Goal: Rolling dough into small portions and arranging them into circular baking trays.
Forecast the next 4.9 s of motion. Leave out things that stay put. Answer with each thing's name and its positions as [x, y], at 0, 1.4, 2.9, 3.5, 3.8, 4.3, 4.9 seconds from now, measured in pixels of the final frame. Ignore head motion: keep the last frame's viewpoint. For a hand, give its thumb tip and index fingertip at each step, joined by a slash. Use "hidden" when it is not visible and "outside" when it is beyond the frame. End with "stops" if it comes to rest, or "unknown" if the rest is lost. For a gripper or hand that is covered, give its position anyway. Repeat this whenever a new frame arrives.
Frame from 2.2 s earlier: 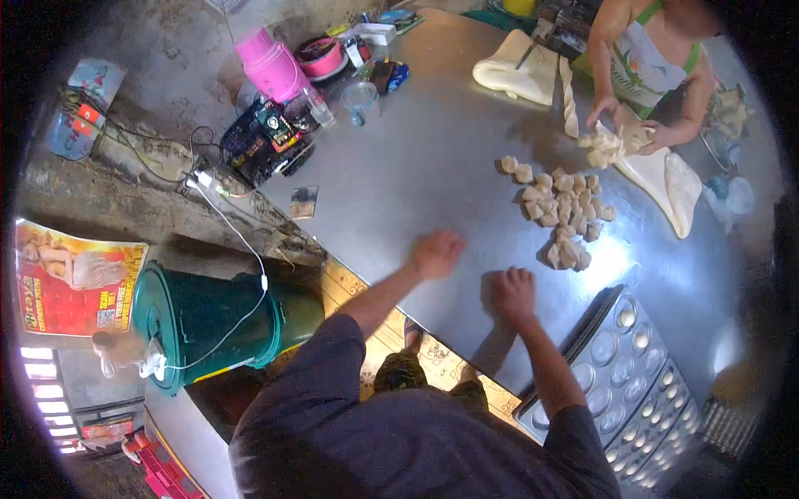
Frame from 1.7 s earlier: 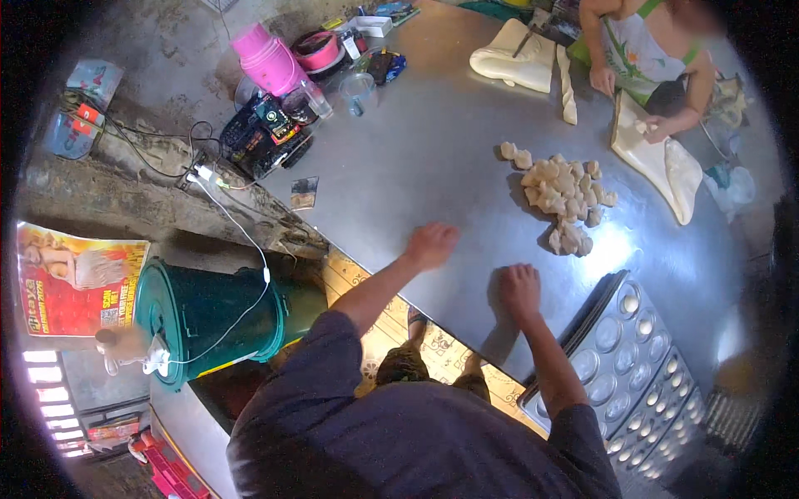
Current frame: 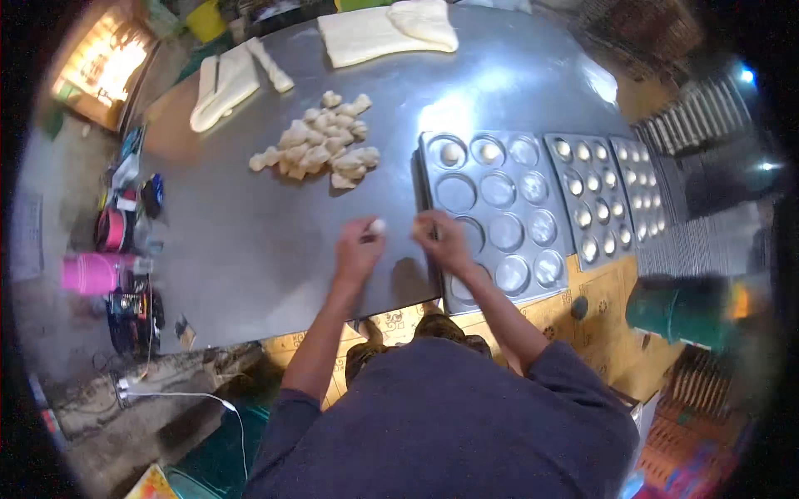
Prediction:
small dough ball: [377, 226] [468, 193] stops
small dough ball: [418, 231] [510, 196] stops
small dough ball: hidden hidden hidden hidden hidden [443, 231] [461, 235]
small dough ball: hidden hidden hidden hidden hidden [482, 236] [516, 240]
left hand: [389, 235]/[381, 221] [290, 278]/[277, 273] [330, 249]/[325, 242] [322, 278]/[317, 266] [337, 259]/[324, 244] [443, 243]/[440, 224] [354, 190]/[342, 192]
right hand: [424, 236]/[426, 220] [396, 231]/[401, 227] [368, 251]/[360, 240] [392, 254]/[389, 247] [360, 269]/[355, 256] [476, 244]/[487, 229] [449, 213]/[452, 209]

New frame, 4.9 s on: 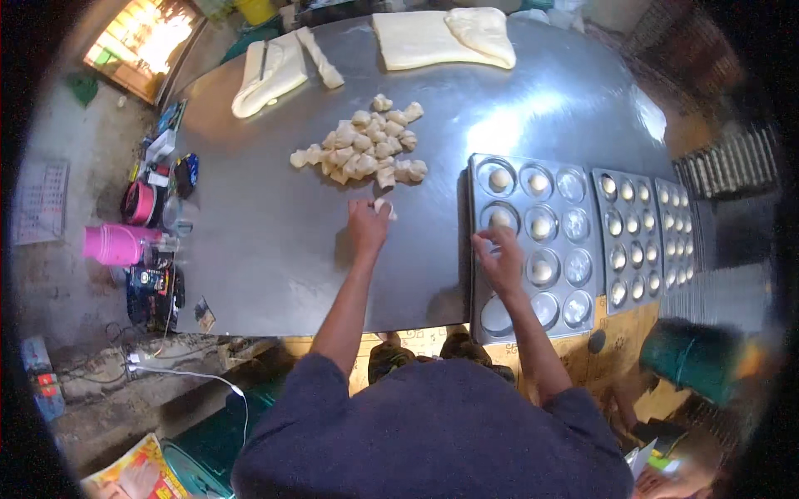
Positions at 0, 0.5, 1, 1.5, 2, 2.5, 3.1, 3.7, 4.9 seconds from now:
small dough ball: [385, 207] hidden hidden hidden hidden hidden [327, 276] [520, 318] hidden
left hand: [387, 204]/[375, 205] [316, 291]/[312, 293] [300, 283]/[295, 278] [318, 300]/[315, 295] [349, 295]/[342, 290] [370, 280]/[365, 277] [343, 264]/[327, 251] [507, 327]/[512, 315] [304, 297]/[296, 293]
right hand: [480, 239]/[484, 235] [403, 210]/[409, 205] [417, 237]/[421, 230] [408, 262]/[410, 257] [408, 281]/[401, 269] [399, 280]/[397, 268] [384, 272]/[379, 260] [537, 313]/[551, 301] [428, 208]/[431, 204]

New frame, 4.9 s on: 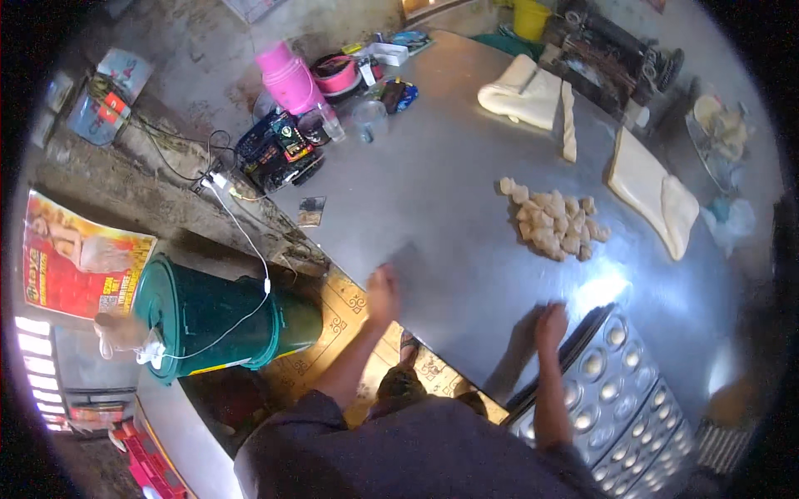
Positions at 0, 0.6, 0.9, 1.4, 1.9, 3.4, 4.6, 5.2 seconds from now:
small dough ball: hidden hidden hidden hidden hidden hidden [556, 250] [537, 375]
left hand: [411, 277]/[407, 267] [443, 281]/[442, 273] [431, 286]/[431, 276] [435, 299]/[435, 292] [446, 323]/[450, 310] [636, 374]/[643, 365] [416, 176]/[400, 155] [327, 145]/[315, 143]
right hand: [548, 302]/[552, 301] [510, 305]/[516, 305] [521, 321]/[524, 320] [506, 342]/[511, 335] [488, 345]/[492, 338] [635, 409]/[650, 403] [552, 247]/[563, 238] [569, 364]/[557, 375]

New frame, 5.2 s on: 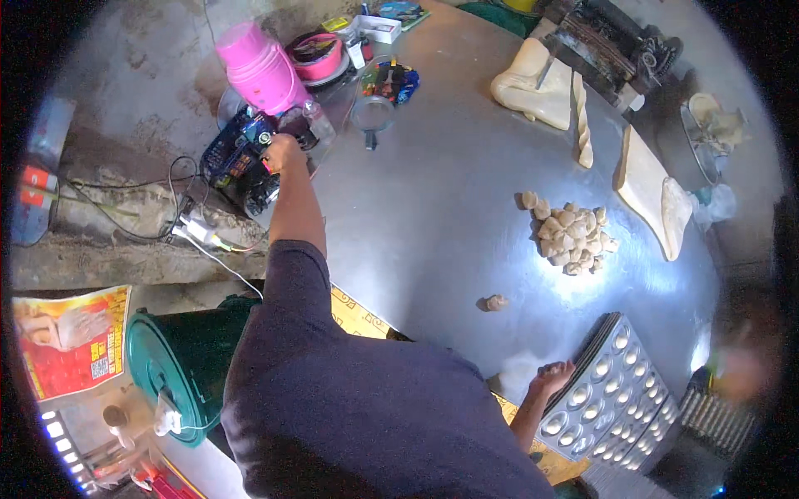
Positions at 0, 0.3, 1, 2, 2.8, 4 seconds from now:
left hand: [296, 143]/[281, 142] [284, 138]/[275, 134] [490, 286]/[490, 279] [424, 285]/[425, 271] [476, 294]/[478, 286] [482, 332]/[485, 314]
right hand: [573, 359]/[563, 370] [564, 355]/[557, 361] [552, 326]/[551, 333] [524, 321]/[527, 318] [511, 315]/[512, 311] [488, 351]/[492, 338]

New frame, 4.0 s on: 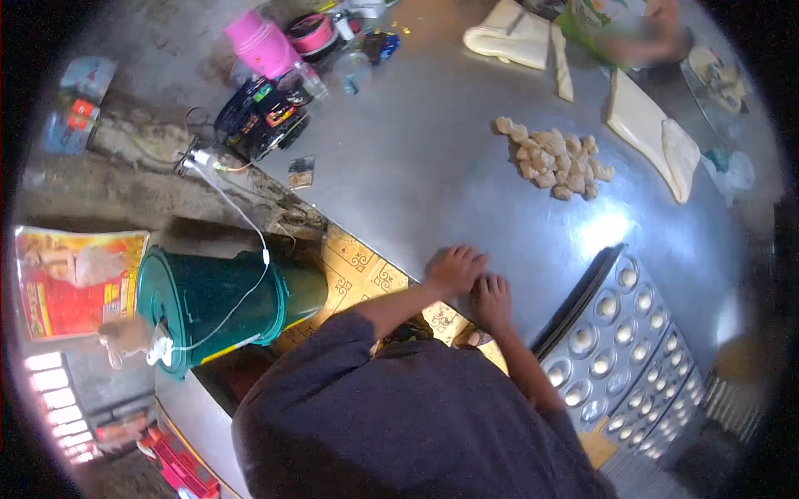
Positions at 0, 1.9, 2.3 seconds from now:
left hand: [473, 269]/[476, 250] [595, 273]/[596, 267] [647, 319]/[653, 307]
right hand: [484, 293]/[486, 279] [415, 416]/[420, 389] [346, 463]/[331, 367]

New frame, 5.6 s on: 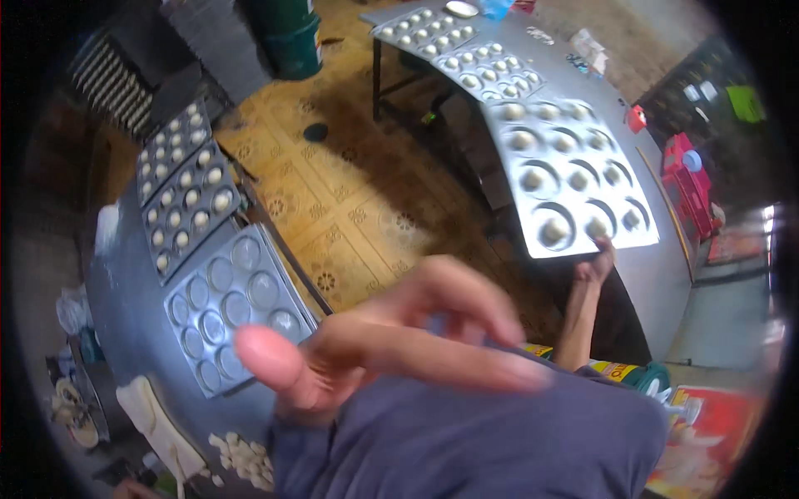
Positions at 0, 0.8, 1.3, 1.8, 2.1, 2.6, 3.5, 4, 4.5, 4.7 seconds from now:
twelve-cup metal baking tray: [569, 168] [639, 211] [661, 194] [627, 318] stops
small dough ball: [595, 141] [664, 184] [660, 219] hidden hidden hidden hidden hidden hidden hidden
small dough ball: [562, 142] [656, 180] [647, 205] hidden hidden hidden hidden hidden hidden hidden
small dough ball: [613, 175] [663, 187] [654, 230] hidden hidden hidden hidden hidden hidden hidden
small dough ball: [578, 181] [653, 187] [639, 219] hidden hidden hidden hidden hidden hidden hidden
small dough ball: [630, 218] [663, 181] [655, 239] hidden hidden hidden hidden hidden hidden hidden
small dough ball: [597, 228] [645, 204] [628, 237] hidden hidden hidden hidden hidden hidden hidden
small dough ball: [512, 112] [618, 166] [638, 180] hidden hidden hidden hidden hidden hidden hidden
small dough ball: [521, 141] [637, 191] [628, 191] hidden hidden hidden hidden hidden hidden hidden
small dough ball: [533, 180] [629, 202] [617, 205] hidden hidden hidden hidden hidden hidden hidden
small dough ball: [553, 231] [615, 221] [603, 227] hidden hidden hidden hidden hidden hidden hidden
left hand: [243, 322]/[512, 362] [570, 65]/[642, 114] [508, 79]/[557, 98] [435, 194]/[451, 186] [360, 296]/[366, 285] [279, 458]/[279, 467] [386, 440]/[386, 449] [373, 435]/[373, 441] [366, 424]/[364, 430] [353, 445]/[351, 447]
right hand: [601, 238]/[600, 219] [589, 302]/[591, 297] [582, 271]/[582, 264] [504, 261]/[504, 279] [486, 240]/[494, 247] [403, 318]/[403, 310] [273, 400]/[270, 398] [309, 399]/[302, 395] [317, 407]/[312, 405] [304, 413]/[302, 417]

